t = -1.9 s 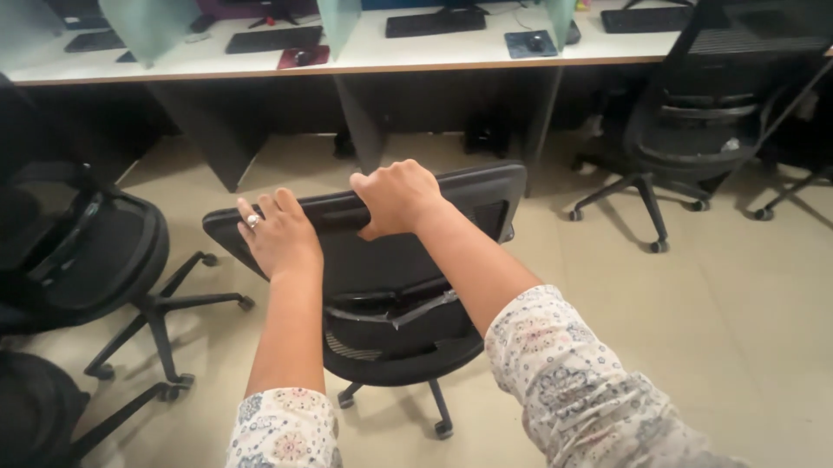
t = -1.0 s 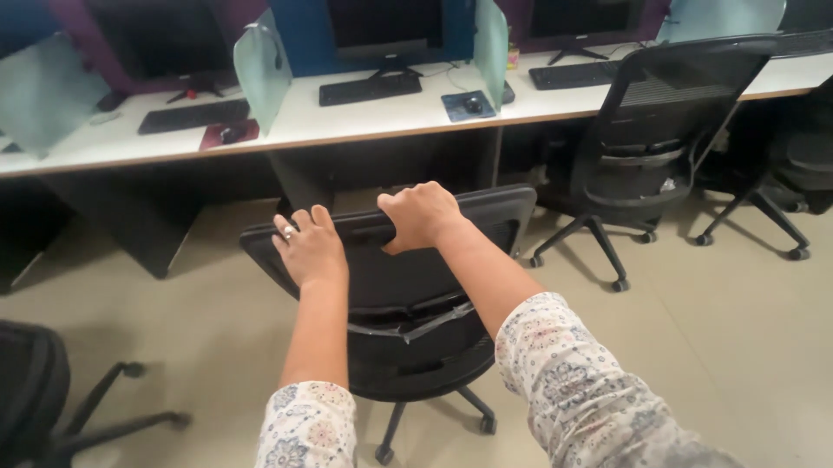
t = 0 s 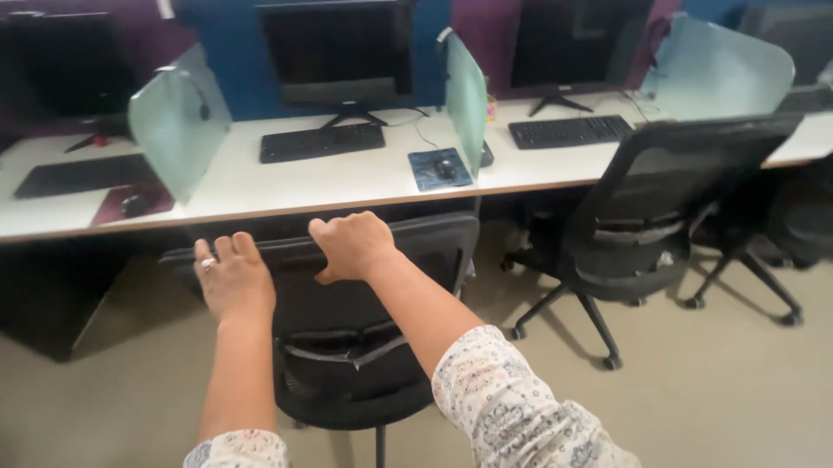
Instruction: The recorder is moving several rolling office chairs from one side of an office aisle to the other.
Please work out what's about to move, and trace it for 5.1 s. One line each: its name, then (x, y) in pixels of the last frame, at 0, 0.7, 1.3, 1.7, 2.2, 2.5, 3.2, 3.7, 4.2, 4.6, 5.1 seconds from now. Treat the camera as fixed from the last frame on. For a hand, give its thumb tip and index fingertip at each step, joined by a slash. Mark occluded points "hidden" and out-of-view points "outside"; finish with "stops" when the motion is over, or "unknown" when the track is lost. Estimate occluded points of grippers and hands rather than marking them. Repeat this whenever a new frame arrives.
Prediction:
black mesh-back office chair: (341, 328) (332, 281) (329, 255) (330, 245) (346, 238) (356, 247) (356, 247) (356, 247) (356, 247) (356, 247) hidden
left hand: (251, 264)/(238, 240) (267, 208)/(255, 189) (263, 192)/(249, 169) (263, 193)/(248, 153) (252, 187)/(240, 133) (230, 189)/(223, 129) (126, 290)/(80, 232) outside outside outside unknown
right hand: (320, 280)/(331, 237) (320, 226)/(328, 189) (311, 197)/(316, 165) (313, 190)/(315, 155) (320, 192)/(307, 141) (288, 190)/(275, 137) (148, 274)/(121, 220) outside outside outside unknown

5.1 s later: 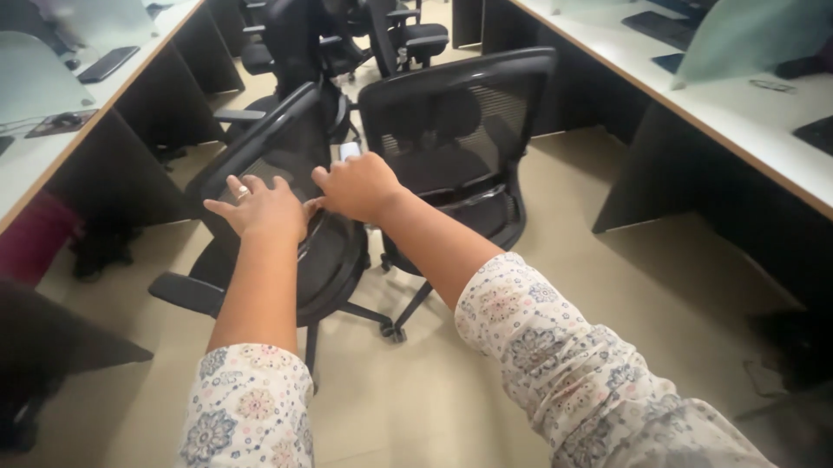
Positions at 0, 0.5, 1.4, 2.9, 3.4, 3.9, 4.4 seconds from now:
black mesh-back office chair: (306, 241) (284, 229) (294, 216) (279, 272) (252, 342) (226, 414) (197, 447)
left hand: (317, 204)/(273, 178) (269, 179)/(241, 140) (266, 165)/(227, 130) (254, 222)/(230, 238) (211, 289)/(204, 309) (167, 371)/(134, 364) (104, 397)/(60, 428)
right hand: (317, 207)/(330, 180) (271, 167)/(269, 155) (259, 147)/(249, 133) (283, 213)/(261, 201) (251, 277)/(225, 259) (195, 343)/(162, 316) (164, 391)/(119, 358)

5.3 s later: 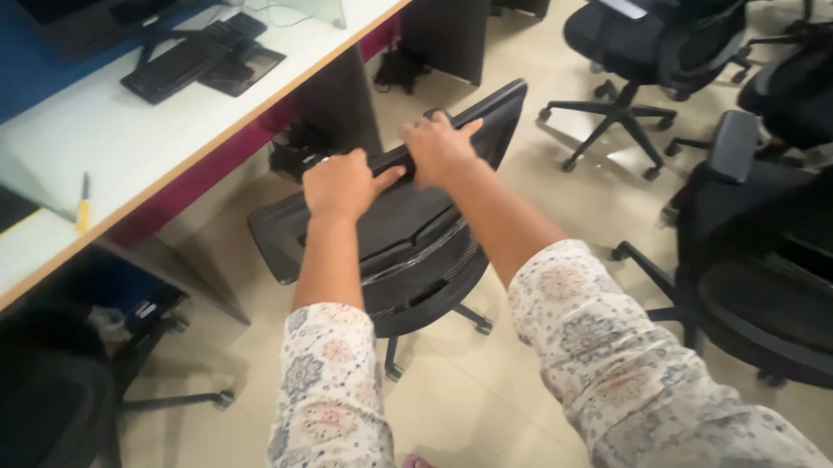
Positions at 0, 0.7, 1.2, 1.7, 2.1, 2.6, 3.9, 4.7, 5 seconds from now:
black mesh-back office chair: (397, 241) (380, 209) (375, 204) (373, 196) (347, 194) (310, 182) (252, 157) (239, 142) (237, 144)
left hand: (406, 173)/(359, 176) (365, 148)/(324, 158) (346, 147)/(307, 163) (341, 140)/(307, 165) (320, 133)/(285, 158) (281, 121)/(247, 144) (213, 98)/(185, 122) (204, 85)/(178, 109) (199, 84)/(173, 107)
right hand: (421, 187)/(409, 141) (384, 161)/(369, 119) (370, 143)/(346, 113) (371, 146)/(345, 116) (348, 140)/(322, 109) (308, 128)/(281, 93) (244, 111)/(222, 83) (235, 96)/(210, 68) (228, 93)/(206, 66)

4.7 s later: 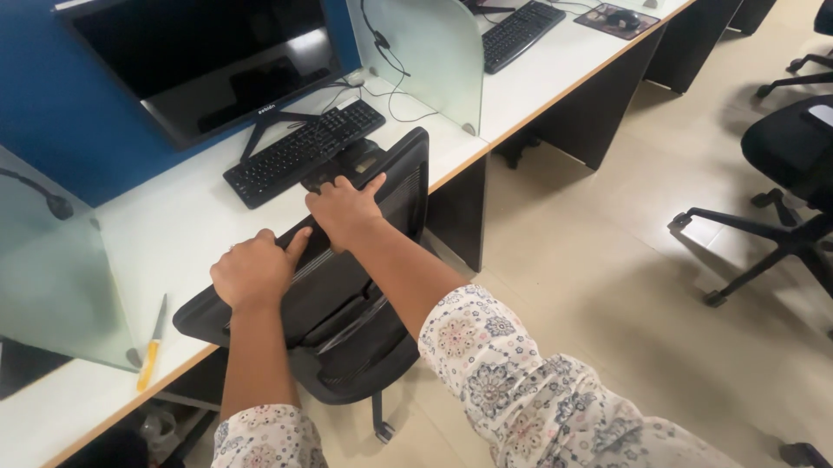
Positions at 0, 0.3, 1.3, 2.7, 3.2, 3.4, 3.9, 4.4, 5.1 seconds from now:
black mesh-back office chair: (336, 296) (332, 296) (326, 291) (313, 314) (313, 314) (313, 314) (313, 314) hidden hidden
left hand: (308, 233)/(270, 256) (302, 228)/(264, 249) (294, 223)/(260, 240) (435, 265)/(424, 249) (693, 376)/(662, 370) (821, 400)/(815, 390) outside outside unknown
right hand: (343, 245)/(318, 205) (335, 239)/(314, 201) (337, 240)/(312, 195) (464, 292)/(440, 250) (753, 423)/(695, 363) outside outside outside unknown

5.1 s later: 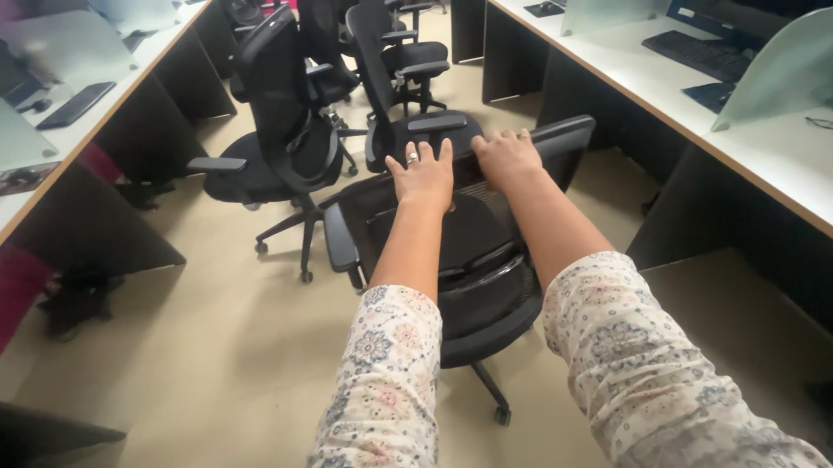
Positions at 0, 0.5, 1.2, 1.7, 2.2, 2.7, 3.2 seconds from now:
black mesh-back office chair: (469, 254) (483, 239) (466, 267) (454, 323) (489, 359) (539, 394) (606, 340)
left hand: (448, 210)/(442, 141) (432, 176)/(433, 163) (456, 178)/(455, 169) (470, 200)/(472, 190) (503, 220)/(512, 199) (550, 253)/(561, 228) (609, 253)/(632, 212)
right hand: (494, 186)/(483, 144) (489, 182)/(477, 153) (512, 196)/(510, 173) (522, 227)/(530, 204) (558, 260)/(569, 234) (621, 296)/(636, 273) (683, 278)/(706, 255)

